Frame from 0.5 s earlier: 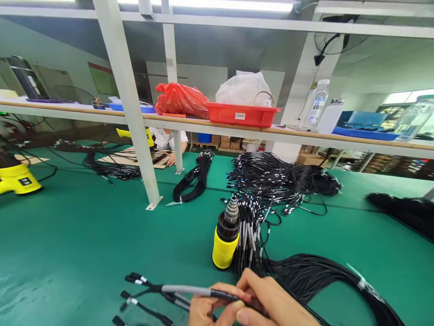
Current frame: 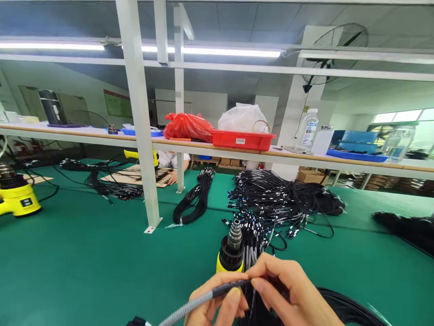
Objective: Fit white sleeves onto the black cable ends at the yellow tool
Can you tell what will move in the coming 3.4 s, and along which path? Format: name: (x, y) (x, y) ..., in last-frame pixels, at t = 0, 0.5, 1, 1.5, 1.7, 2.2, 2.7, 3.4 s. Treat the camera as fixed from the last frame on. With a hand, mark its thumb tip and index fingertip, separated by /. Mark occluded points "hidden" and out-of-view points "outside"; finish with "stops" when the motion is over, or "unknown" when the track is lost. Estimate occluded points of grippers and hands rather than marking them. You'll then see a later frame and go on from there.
black cable with grey and white sleeves: (225, 289) (235, 251) (237, 229) (238, 216) stops
left hand: (242, 290)/(249, 286) (213, 254)/(216, 232) (223, 221)/(218, 243) (229, 208)/(219, 221) (228, 207)/(220, 220) (229, 209)/(221, 219) (229, 207)/(222, 215) (230, 208)/(222, 216)
right hand: (251, 278)/(247, 288) (256, 242)/(258, 256) (254, 226)/(256, 238) (250, 218)/(251, 224) stops

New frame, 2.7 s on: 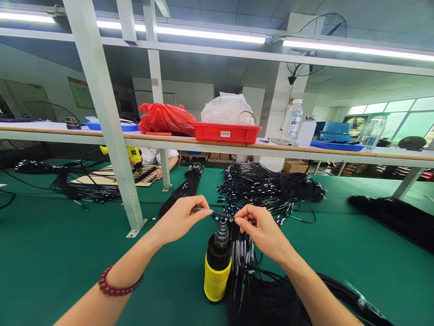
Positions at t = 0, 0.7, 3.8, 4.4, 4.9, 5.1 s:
black cable with grey and white sleeves: hidden hidden (208, 275) (227, 226) (224, 219) (224, 218)
left hand: (213, 209)/(206, 218) (214, 210)/(206, 218) (203, 268)/(204, 275) (211, 237)/(206, 244) (210, 212)/(204, 236) (211, 212)/(205, 234)
right hand: (236, 219)/(235, 222) (236, 220)/(236, 224) (219, 285)/(214, 277) (237, 220)/(244, 232) (232, 217)/(241, 223) (231, 216)/(242, 222)

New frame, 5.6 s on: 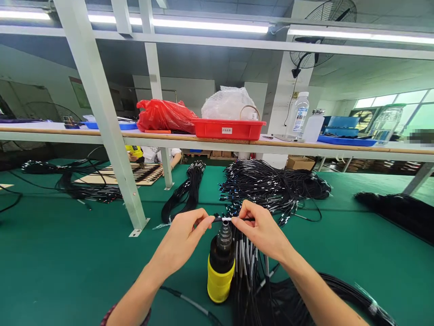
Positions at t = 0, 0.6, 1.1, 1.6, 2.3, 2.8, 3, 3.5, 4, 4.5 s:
left hand: (215, 216)/(208, 233) (213, 212)/(208, 235) (216, 216)/(211, 226) (212, 211)/(208, 232) (216, 214)/(212, 228) (215, 218)/(215, 220) (215, 215)/(211, 227) (213, 213)/(208, 226) (210, 210)/(205, 233) (214, 213)/(211, 230)
right hand: (234, 217)/(244, 224) (237, 216)/(238, 229) (237, 218)/(238, 226) (237, 217)/(235, 228) (238, 219)/(237, 227) (238, 219)/(237, 226) (237, 219)/(237, 229) (235, 218)/(237, 230) (235, 220)/(232, 232) (237, 219)/(237, 229)

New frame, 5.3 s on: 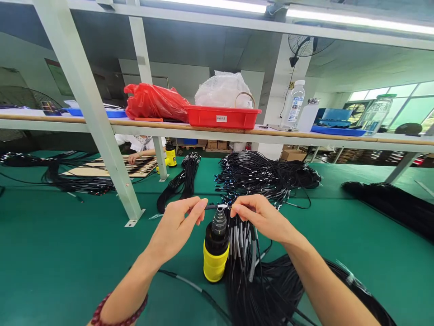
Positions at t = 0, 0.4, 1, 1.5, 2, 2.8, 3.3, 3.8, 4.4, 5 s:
black cable with grey and white sleeves: (223, 206) (222, 207) (221, 200) (223, 230) (207, 215) (196, 190) (196, 193) (195, 197) (198, 198) (235, 191)
left hand: (208, 200)/(199, 224) (207, 200)/(200, 222) (206, 198)/(205, 207) (126, 174)/(133, 176) (108, 178)/(104, 182) (121, 163)/(116, 167) (125, 172)/(121, 173) (121, 174)/(118, 175) (119, 168)/(118, 174) (155, 160)/(160, 165)
right hand: (232, 206)/(232, 220) (230, 209)/(236, 218) (228, 203)/(233, 212) (254, 249)/(246, 263) (249, 232)/(246, 247) (237, 204)/(240, 201) (234, 206)/(234, 211) (235, 205)/(233, 217) (237, 206)/(238, 220) (271, 218)/(270, 229)

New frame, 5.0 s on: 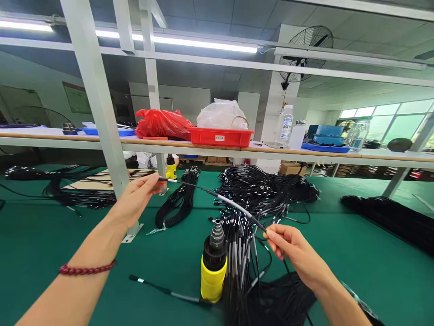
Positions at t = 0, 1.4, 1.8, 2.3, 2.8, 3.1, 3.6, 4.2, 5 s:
black cable with grey and white sleeves: (184, 297) (179, 285) (220, 234) (222, 223) (219, 219) stops
left hand: (161, 176)/(165, 180) (158, 275)/(156, 279) (207, 240)/(212, 237) (210, 221)/(195, 236) (208, 211)/(198, 228) (209, 214)/(202, 227) stops
right hand: (265, 230)/(265, 241) (256, 267)/(244, 248) (231, 234)/(234, 245) (228, 218)/(236, 225) (225, 216)/(232, 222) (226, 217)/(233, 222) (228, 216)/(227, 225) stops

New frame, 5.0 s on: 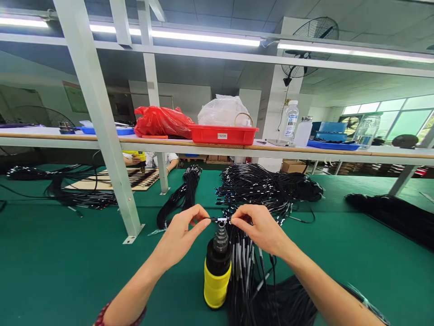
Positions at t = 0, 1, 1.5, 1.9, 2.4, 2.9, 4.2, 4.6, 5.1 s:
black cable with grey and white sleeves: hidden hidden hidden outside outside hidden (223, 221) stops
left hand: (211, 216)/(207, 228) (208, 214)/(205, 227) (208, 216)/(208, 221) (159, 285)/(160, 284) outside unknown
right hand: (233, 219)/(233, 228) (231, 220)/(233, 233) (234, 217)/(236, 228) (262, 222)/(266, 211) (261, 227)/(261, 216) (237, 254)/(226, 236) (230, 220)/(234, 227) (230, 221)/(234, 227) (232, 221)/(231, 230)

